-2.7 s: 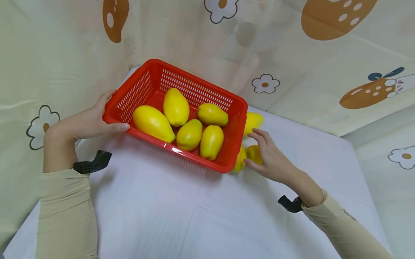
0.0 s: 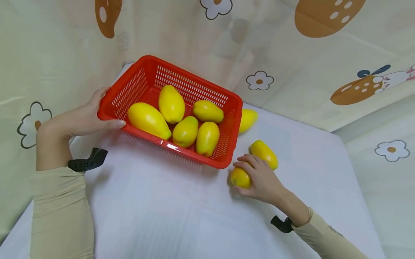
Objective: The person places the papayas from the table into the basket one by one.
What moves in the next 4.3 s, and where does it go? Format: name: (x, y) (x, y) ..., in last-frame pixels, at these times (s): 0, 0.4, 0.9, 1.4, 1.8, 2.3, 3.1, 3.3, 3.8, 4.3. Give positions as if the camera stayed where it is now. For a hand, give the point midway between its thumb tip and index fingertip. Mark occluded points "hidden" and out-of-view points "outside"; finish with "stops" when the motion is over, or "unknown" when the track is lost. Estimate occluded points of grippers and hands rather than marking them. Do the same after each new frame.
yellow-green papaya: (241, 177) (244, 174) (253, 168) (253, 158) (243, 152) (225, 145) (211, 140) (211, 139) (201, 133) (186, 121)
right hand: (240, 175) (244, 172) (251, 165) (252, 156) (240, 150) (223, 144) (209, 138) (208, 137) (201, 131) (194, 122)

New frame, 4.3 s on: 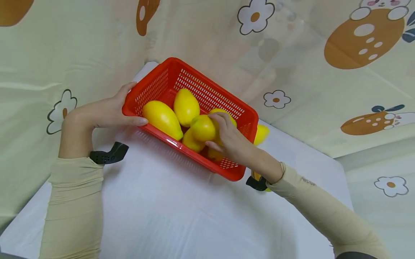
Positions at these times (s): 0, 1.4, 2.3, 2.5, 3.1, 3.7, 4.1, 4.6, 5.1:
yellow-green papaya: (204, 128) (205, 119) (211, 118) stops
yellow-orange papaya: (261, 180) (261, 180) (261, 180) (261, 180) (261, 180) (261, 180) (261, 180) (261, 180) (269, 175)
right hand: (214, 130) (216, 119) (235, 123) (249, 124) (281, 130) (291, 145) (285, 156) (272, 173) (270, 176)

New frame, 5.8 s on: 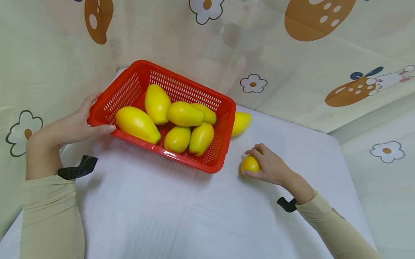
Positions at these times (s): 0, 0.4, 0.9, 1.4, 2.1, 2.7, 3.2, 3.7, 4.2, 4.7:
yellow-orange papaya: (251, 165) (250, 165) (251, 165) (257, 165) (260, 159) (256, 151) (245, 143) (229, 134) (207, 132) (197, 138)
right hand: (249, 163) (249, 163) (250, 163) (255, 160) (257, 155) (253, 146) (243, 140) (225, 131) (204, 130) (195, 136)

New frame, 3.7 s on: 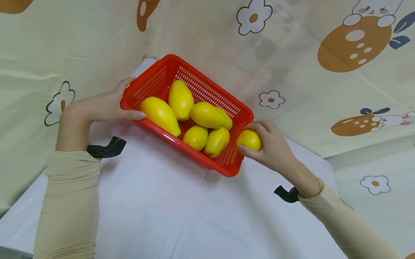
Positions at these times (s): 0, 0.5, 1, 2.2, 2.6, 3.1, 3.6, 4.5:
yellow-orange papaya: (250, 142) (229, 136) (217, 141) (210, 132) (211, 129) (212, 125) stops
right hand: (248, 139) (228, 134) (217, 139) (211, 127) (212, 127) (222, 121) (269, 101) (260, 133)

